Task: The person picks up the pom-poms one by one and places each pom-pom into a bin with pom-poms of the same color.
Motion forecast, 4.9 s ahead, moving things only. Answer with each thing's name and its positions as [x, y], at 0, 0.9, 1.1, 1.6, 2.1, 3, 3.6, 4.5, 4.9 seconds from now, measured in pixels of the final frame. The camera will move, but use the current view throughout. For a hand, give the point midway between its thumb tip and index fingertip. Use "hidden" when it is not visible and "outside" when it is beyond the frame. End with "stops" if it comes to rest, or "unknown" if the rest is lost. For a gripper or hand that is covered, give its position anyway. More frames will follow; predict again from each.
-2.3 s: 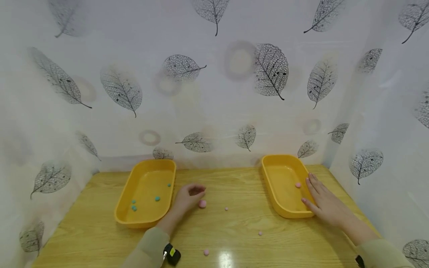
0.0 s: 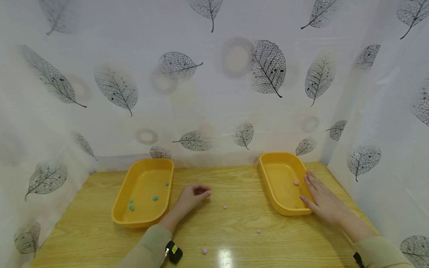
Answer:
large pink pom-pom: [208, 193] [227, 182] [232, 178] [250, 178] [263, 176] [280, 178] [282, 175] [276, 195] [276, 195]
left hand: [210, 192] [229, 182] [235, 179] [254, 179] [266, 177] [285, 178] [286, 176] [274, 170] [257, 169]

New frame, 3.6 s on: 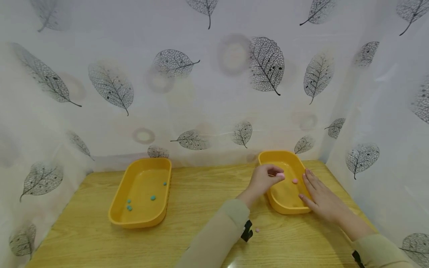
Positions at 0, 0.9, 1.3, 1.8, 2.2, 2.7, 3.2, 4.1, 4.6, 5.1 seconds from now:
large pink pom-pom: [281, 174] [275, 194] stops
left hand: [285, 175] [273, 169] [255, 168] [237, 173] [229, 178] [222, 185] [222, 191] [224, 205] stops

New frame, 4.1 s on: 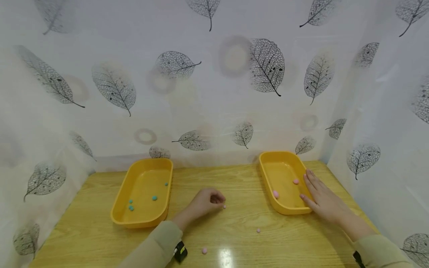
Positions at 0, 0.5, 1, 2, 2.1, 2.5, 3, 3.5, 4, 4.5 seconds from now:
tiny pink pom-pom: [224, 207] [224, 207] [225, 205] [225, 201] [225, 201] [226, 199] [234, 192] [243, 185] [254, 181] [264, 177]
left hand: [225, 205] [226, 205] [226, 207] [226, 203] [226, 202] [227, 199] [234, 193] [245, 186] [255, 182] [265, 178]

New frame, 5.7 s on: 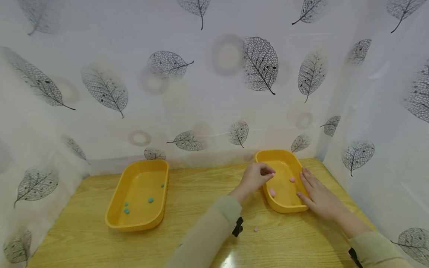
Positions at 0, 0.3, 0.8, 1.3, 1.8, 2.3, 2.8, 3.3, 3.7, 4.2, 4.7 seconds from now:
tiny pink pom-pom: [273, 175] [273, 174] [273, 173] [281, 185] stops
left hand: [275, 175] [275, 174] [275, 173] [274, 173] [268, 173] [257, 174] [243, 178] [225, 190] [215, 202] [209, 218] [200, 237]

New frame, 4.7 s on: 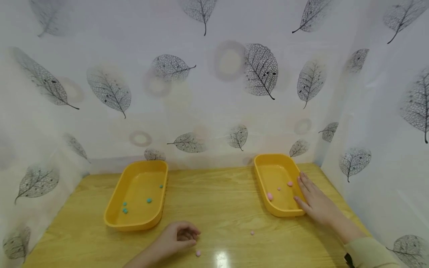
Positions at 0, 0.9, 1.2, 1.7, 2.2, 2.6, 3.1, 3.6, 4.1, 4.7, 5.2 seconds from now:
medium pink pom-pom: [198, 253] [198, 253] [198, 253] [198, 253] [200, 251] [202, 243] [210, 236] [222, 225] [233, 217] [244, 204] [256, 188]
left hand: [198, 238] [198, 254] [200, 256] [201, 256] [202, 253] [203, 246] [213, 237] [224, 227] [234, 219] [246, 205] [257, 189]

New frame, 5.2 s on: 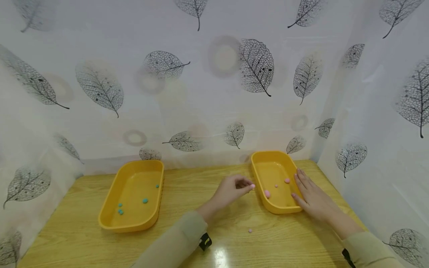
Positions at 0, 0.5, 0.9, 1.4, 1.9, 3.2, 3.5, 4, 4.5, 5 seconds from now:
medium pink pom-pom: [253, 186] [263, 179] [264, 173] [265, 171] [265, 170] [269, 185] stops
left hand: [254, 187] [265, 180] [266, 174] [266, 172] [266, 169] [267, 169] [265, 171] [260, 174] [253, 182] [252, 191]

